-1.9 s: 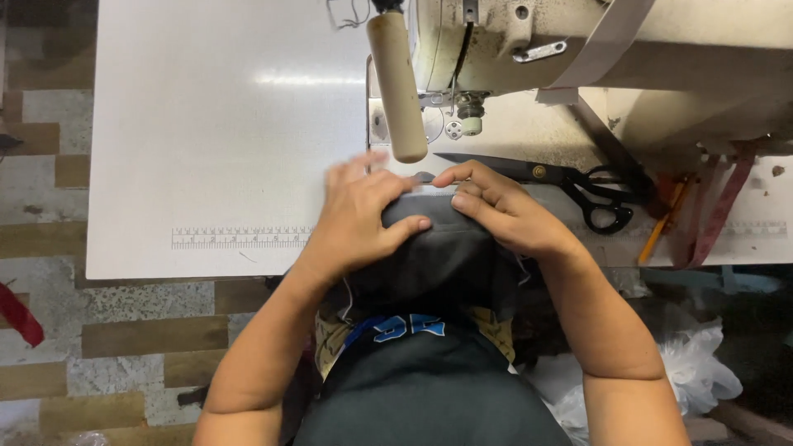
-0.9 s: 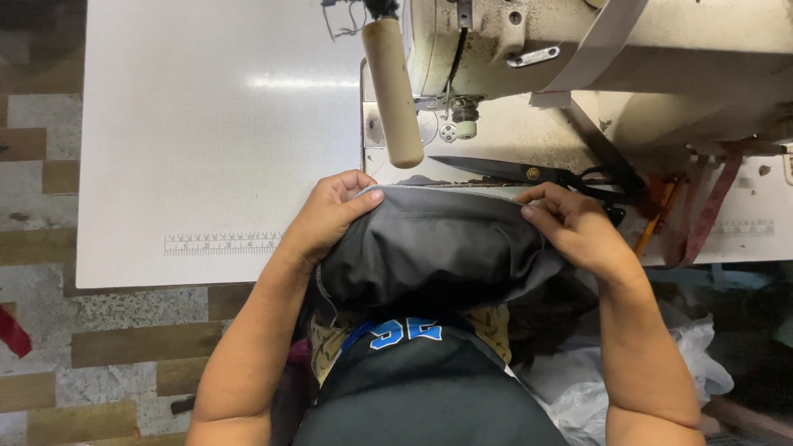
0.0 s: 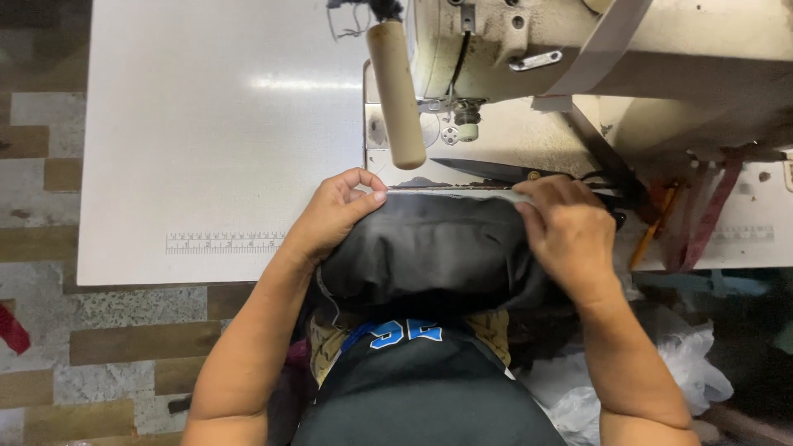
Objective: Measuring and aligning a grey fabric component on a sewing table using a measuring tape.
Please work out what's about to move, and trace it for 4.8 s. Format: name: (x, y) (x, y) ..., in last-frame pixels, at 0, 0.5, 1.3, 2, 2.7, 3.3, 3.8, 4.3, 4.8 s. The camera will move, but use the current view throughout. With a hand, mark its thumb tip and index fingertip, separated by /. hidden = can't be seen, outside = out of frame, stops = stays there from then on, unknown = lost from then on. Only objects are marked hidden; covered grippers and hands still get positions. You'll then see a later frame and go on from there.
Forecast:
grey fabric garment: (431, 251) (403, 264) (406, 263) (403, 253) (394, 276) (400, 271) (405, 270) (407, 275) (398, 272)
left hand: (382, 197)/(381, 193) (382, 194)/(383, 171) (377, 195)/(380, 166) (379, 199)/(380, 169) (392, 239)/(393, 242) (407, 257)/(409, 252) (395, 239)/(400, 248) (400, 254)/(409, 263) (378, 228)/(387, 220)
right hand: (518, 205)/(519, 190) (391, 218)/(400, 217) (399, 220)/(400, 214) (409, 195)/(403, 190) (394, 262)/(406, 252) (409, 225)/(414, 227) (426, 245)/(421, 245) (419, 237)/(419, 242) (448, 233)/(447, 228)

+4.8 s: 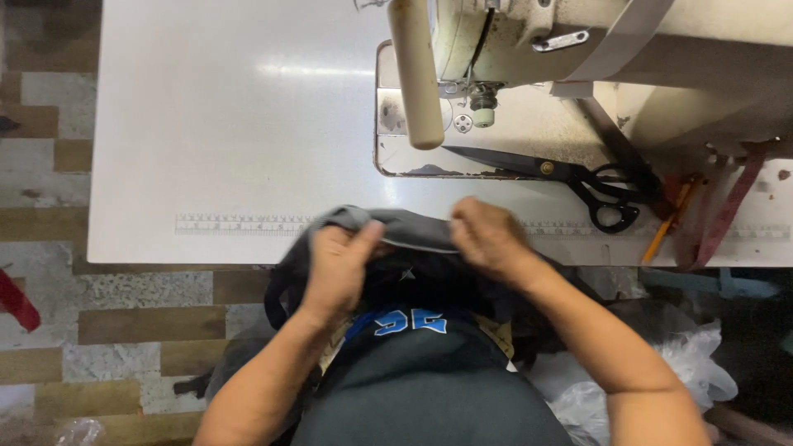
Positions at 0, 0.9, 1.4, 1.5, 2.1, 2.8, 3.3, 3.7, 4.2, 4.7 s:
grey fabric garment: (403, 263) (401, 271) (449, 289) (450, 299) (343, 221) (319, 204) (317, 191) (268, 156) (242, 168) (245, 173)
left hand: (384, 217)/(394, 210) (417, 243)/(415, 238) (389, 311)/(405, 286) (271, 308)/(309, 289) (286, 80)/(279, 67) (292, 91)/(294, 86) (235, 48)/(244, 34) outside (375, 153)/(372, 154) (370, 178)/(372, 155)
right hand: (455, 225)/(453, 219) (418, 236)/(425, 218) (520, 250)/(497, 245) (587, 267)/(572, 269) (479, 315)/(484, 256) (358, 200)/(342, 166) (421, 229)/(433, 221) (436, 208)/(425, 192) (437, 235)/(410, 220) (417, 254)/(417, 242)

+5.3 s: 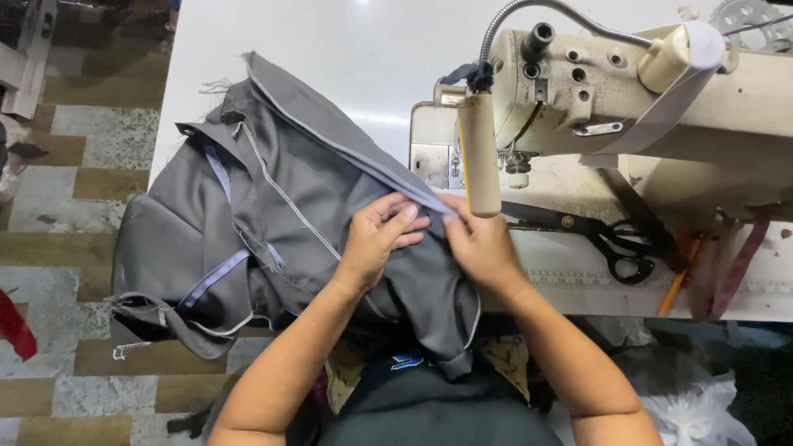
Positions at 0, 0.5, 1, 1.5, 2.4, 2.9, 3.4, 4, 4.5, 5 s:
grey fabric garment: (291, 217) (297, 218) (302, 217) (302, 216) (301, 221) (302, 220) (310, 217) (313, 218) (315, 220) (320, 222)
left hand: (417, 208)/(416, 195) (425, 209)/(403, 196) (421, 215)/(405, 206) (424, 209)/(415, 187) (424, 182)/(430, 182) (432, 199)/(439, 179) (437, 201)/(442, 188) (435, 215)/(436, 230) (447, 234)/(443, 236) (462, 240)/(455, 240)
right hand: (446, 218)/(436, 194) (452, 208)/(460, 199) (449, 221)/(450, 215) (443, 216)/(441, 215) (437, 209)/(436, 200) (443, 214)/(437, 218) (478, 243)/(475, 243) (439, 236)/(459, 231) (451, 229)/(469, 232) (459, 213)/(468, 223)

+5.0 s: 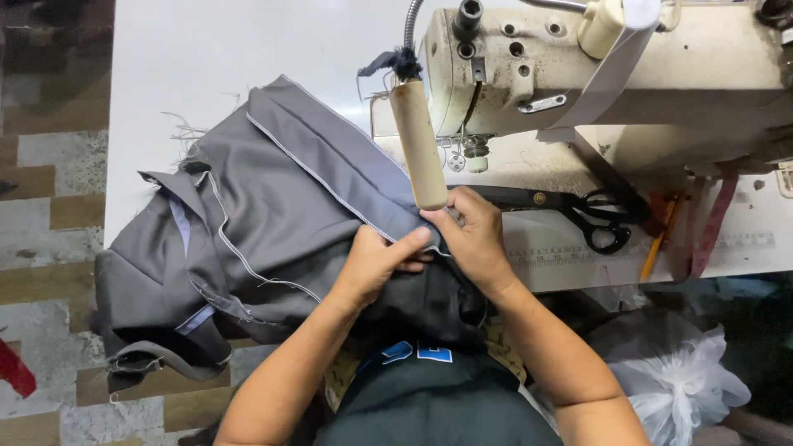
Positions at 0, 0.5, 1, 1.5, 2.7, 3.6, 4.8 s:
grey fabric garment: (283, 229) (286, 233) (286, 234) (287, 241) (296, 246) (294, 252) (291, 268)
left hand: (430, 230)/(425, 230) (439, 244)/(438, 247) (447, 243)/(438, 234) (447, 255)/(443, 249) (471, 254)/(462, 256) (451, 262)/(450, 256) (469, 267)/(465, 250)
right hand: (424, 203)/(435, 213) (438, 208)/(443, 221) (438, 230)/(445, 228) (447, 217)/(453, 230) (446, 232)/(447, 237) (461, 227)/(460, 223) (456, 237)/(454, 241)

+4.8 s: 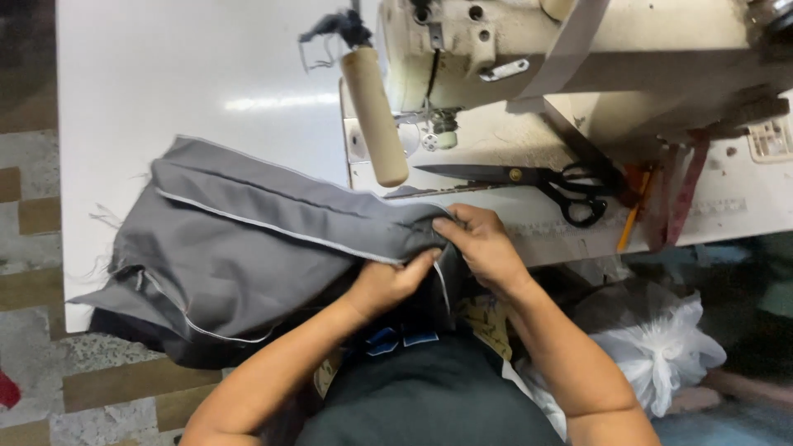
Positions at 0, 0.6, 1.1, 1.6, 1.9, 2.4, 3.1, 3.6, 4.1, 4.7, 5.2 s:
grey fabric garment: (260, 258) (282, 270) (336, 289) (344, 283) (347, 284) (352, 291) (347, 285) (351, 288) (355, 284) (371, 269) (379, 264)
left hand: (442, 247)/(439, 230) (452, 240)/(417, 225) (400, 259)/(426, 251) (456, 251)/(425, 230) (457, 268)/(445, 273) (454, 269)/(441, 280) (453, 254)/(444, 253) (446, 267)/(430, 285) (461, 273)/(441, 254) (354, 280)/(397, 233) (400, 246)/(400, 241)
right hand: (430, 218)/(428, 222) (434, 234)/(435, 226) (445, 231)/(427, 225) (440, 231)/(434, 229) (451, 225)/(440, 236) (446, 244)/(442, 242) (442, 236)/(440, 241) (435, 251)/(438, 244) (433, 237)/(435, 235) (461, 278)/(448, 276) (439, 256)/(442, 251)

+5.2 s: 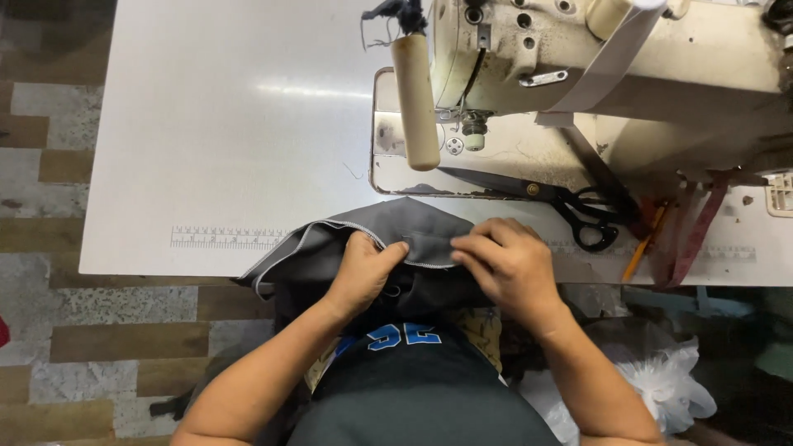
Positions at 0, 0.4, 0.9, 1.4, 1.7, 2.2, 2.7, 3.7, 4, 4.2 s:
grey fabric garment: (390, 254) (394, 256) (397, 256) (401, 258) (394, 264) (382, 258) (384, 258) (373, 259) (370, 258) (360, 256)
left hand: (413, 239)/(413, 236) (396, 247)/(398, 257) (388, 246)/(393, 257) (401, 253)/(402, 266) (386, 251)/(353, 272) (403, 266)/(398, 278) (400, 262)/(395, 273) (309, 219)/(301, 195) (282, 226)/(269, 191) (282, 225)/(269, 191)
right hand: (451, 253)/(454, 249) (452, 231)/(452, 235) (539, 214)/(541, 216) (496, 255)/(524, 273) (596, 224)/(608, 246) (426, 248)/(428, 250) (431, 246)/(436, 243) (501, 209)/(491, 207) (500, 213)/(503, 198) (414, 269)/(410, 229)

